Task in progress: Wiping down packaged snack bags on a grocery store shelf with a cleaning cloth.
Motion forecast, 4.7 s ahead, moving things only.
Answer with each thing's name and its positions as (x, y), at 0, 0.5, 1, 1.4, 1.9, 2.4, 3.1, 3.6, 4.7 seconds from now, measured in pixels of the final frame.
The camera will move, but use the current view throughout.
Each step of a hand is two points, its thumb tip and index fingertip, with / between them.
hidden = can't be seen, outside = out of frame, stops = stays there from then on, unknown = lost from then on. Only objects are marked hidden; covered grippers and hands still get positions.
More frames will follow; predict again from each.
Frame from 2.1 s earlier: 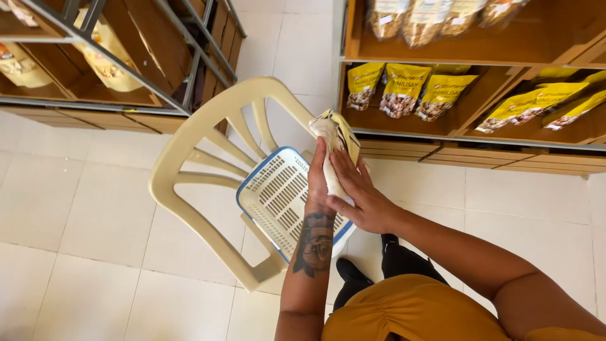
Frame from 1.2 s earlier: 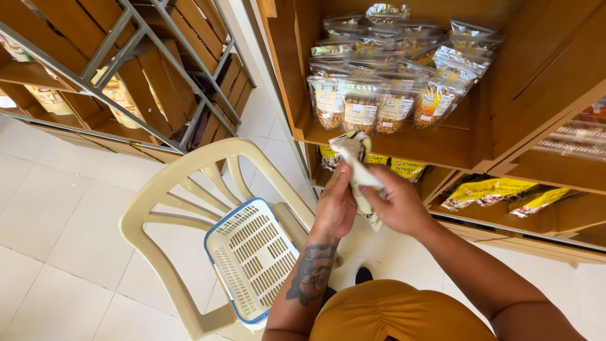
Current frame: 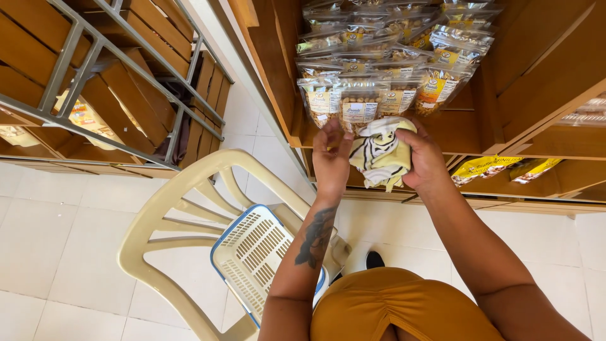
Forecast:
pale yellow striped cleaning cloth: (383, 152) (376, 151) (379, 150) (384, 145) (365, 141) (373, 182) (347, 175) (345, 165) (392, 185)
clear peanut bag with cream label: (359, 106) (357, 118) (357, 124) (344, 142) (340, 148) (341, 158) (332, 158) (322, 174) (335, 163)
left hand: (350, 134)/(337, 122) (353, 128)/(339, 121) (358, 134)/(344, 127) (342, 142)/(345, 132) (335, 157)/(344, 139) (321, 164)/(329, 137) (307, 161)/(343, 136) (301, 169)/(341, 147) (337, 166)/(321, 146)
right hand: (394, 131)/(399, 118) (368, 129)/(376, 112) (377, 127)/(382, 113) (409, 127)/(402, 113) (362, 167)/(362, 131) (378, 185)/(378, 148) (346, 219)/(337, 177) (343, 189)/(336, 153) (395, 154)/(388, 151)

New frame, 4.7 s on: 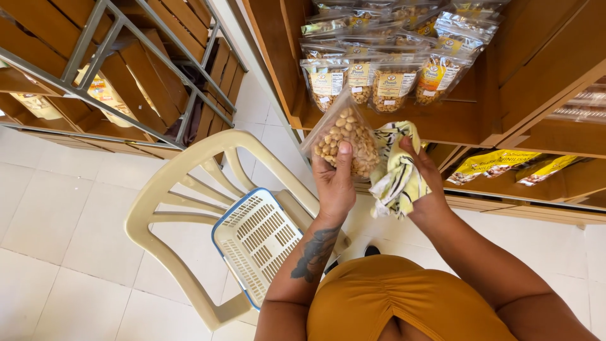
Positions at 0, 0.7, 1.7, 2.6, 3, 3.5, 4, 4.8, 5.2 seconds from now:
pale yellow striped cleaning cloth: (398, 172) (410, 163) (384, 171) (369, 195) (303, 211) (272, 222) (273, 231) (301, 178) (377, 121)
clear peanut bag with cream label: (343, 139) (340, 141) (351, 151) (334, 180) (274, 209) (253, 214) (258, 218) (245, 202) (245, 202)
left hand: (345, 147)/(330, 128) (344, 145)/(321, 123) (318, 161)/(333, 129) (338, 187)/(322, 176) (275, 212)/(262, 207) (260, 221)/(250, 216) (263, 223)/(254, 218) (291, 164)/(286, 153) (347, 89)/(329, 78)
right hand: (404, 141)/(397, 139) (417, 149)/(416, 139) (387, 159)/(376, 162) (363, 171)/(362, 163) (291, 197)/(287, 184) (265, 212)/(259, 202) (269, 218)/(272, 207) (296, 173)/(295, 151) (376, 111)/(383, 81)

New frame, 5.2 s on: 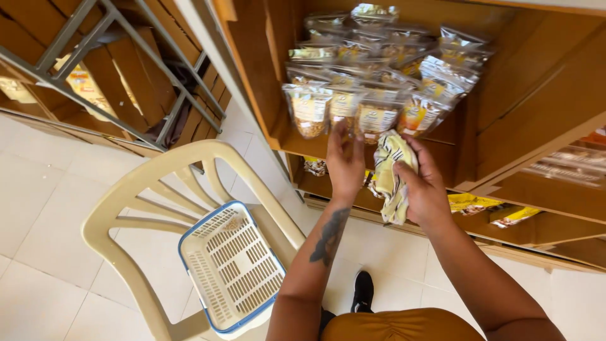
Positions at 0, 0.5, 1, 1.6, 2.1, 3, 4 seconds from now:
pale yellow striped cleaning cloth: (392, 175) (411, 156) (395, 155) (371, 176) (388, 211) (377, 200) (371, 235)
clear peanut bag with cream label: (377, 116) (400, 112) (377, 143) (345, 158) (358, 185) (351, 191) (338, 198)
left hand: (362, 135)/(344, 120) (399, 130)/(386, 120) (372, 162)/(379, 146) (335, 177)/(346, 161) (330, 179)/(329, 153) (322, 194)/(360, 166) (355, 201)/(321, 169)
right hand: (392, 165)/(402, 134) (413, 147)/(421, 121) (387, 174)/(381, 154) (356, 213)/(360, 182) (392, 188)/(381, 169) (378, 211)/(369, 184) (380, 210)/(374, 185)

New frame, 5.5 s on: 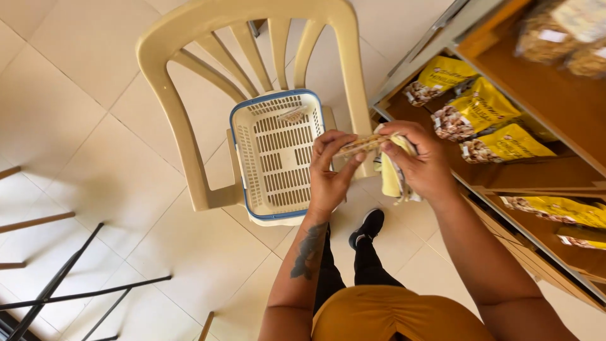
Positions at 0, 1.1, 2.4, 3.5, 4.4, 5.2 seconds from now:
pale yellow striped cleaning cloth: (396, 169) (318, 146) outside outside outside (578, 222)
clear peanut bag with cream label: (360, 146) (298, 133) stops
left hand: (367, 157)/(356, 139) (295, 139)/(285, 133) outside outside (582, 183)/outside (533, 186)/(568, 141)
right hand: (379, 146)/(379, 133) (312, 133)/(318, 123) outside outside outside (532, 243)/(558, 221)

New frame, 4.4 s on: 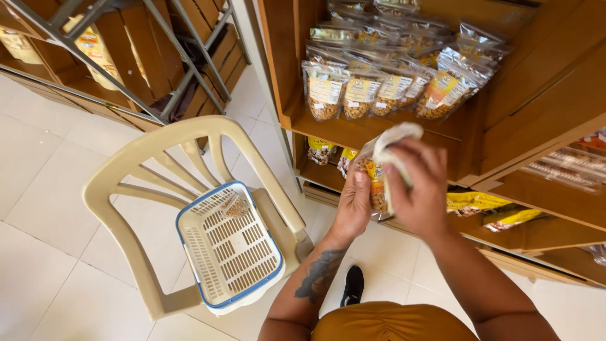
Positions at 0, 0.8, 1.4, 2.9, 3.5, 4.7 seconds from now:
pale yellow striped cleaning cloth: (393, 150) (354, 197) (377, 213) (358, 199) (365, 219) (393, 223)
clear peanut bag with orange-yellow label: (374, 178) (336, 169) (343, 178) (341, 194) (332, 185) (353, 184)
left hand: (359, 172)/(371, 145) (310, 184)/(325, 151) (308, 180)/(331, 152) (302, 194)/(356, 172) (314, 177)/(337, 155) (362, 186)/(335, 162)
right hand: (384, 166)/(383, 149) (342, 223)/(341, 201) (376, 200)/(370, 186) (359, 207)/(352, 187) (365, 218)/(364, 191) (387, 215)/(391, 199)

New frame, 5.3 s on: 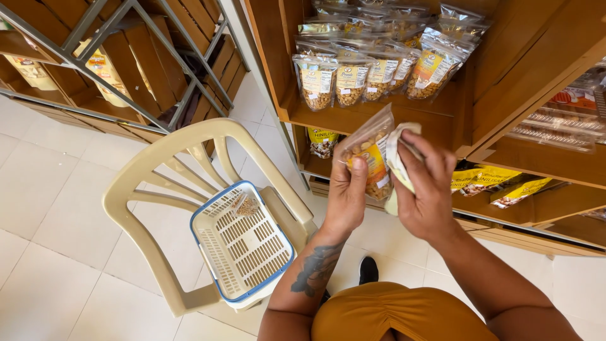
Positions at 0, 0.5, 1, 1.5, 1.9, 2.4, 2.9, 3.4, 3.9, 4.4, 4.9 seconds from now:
pale yellow striped cleaning cloth: (399, 161) (375, 152) (381, 178) (372, 213) (359, 195) (277, 201) (266, 210) (271, 208) (280, 210) (309, 186) (356, 98)
clear peanut bag with orange-yellow label: (369, 158) (357, 163) (334, 146) (323, 153) (310, 174) (257, 201) (253, 212) stops
left hand: (356, 159)/(359, 136) (334, 164)/(355, 137) (347, 151)/(321, 139) (345, 158)/(314, 144) (324, 180)/(301, 163) (258, 203)/(240, 198) (254, 217)/(242, 215) (260, 217)/(244, 215) (260, 213)/(244, 210) (294, 175)/(292, 165) (342, 104)/(328, 89)
right hand: (394, 167)/(393, 143) (374, 167)/(363, 146) (372, 185)/(377, 151) (366, 199)/(366, 192) (344, 183)/(349, 160) (260, 192)/(258, 182) (257, 205)/(254, 201) (263, 206)/(263, 196) (269, 201)/(273, 193) (300, 169)/(301, 158) (345, 74)/(349, 43)

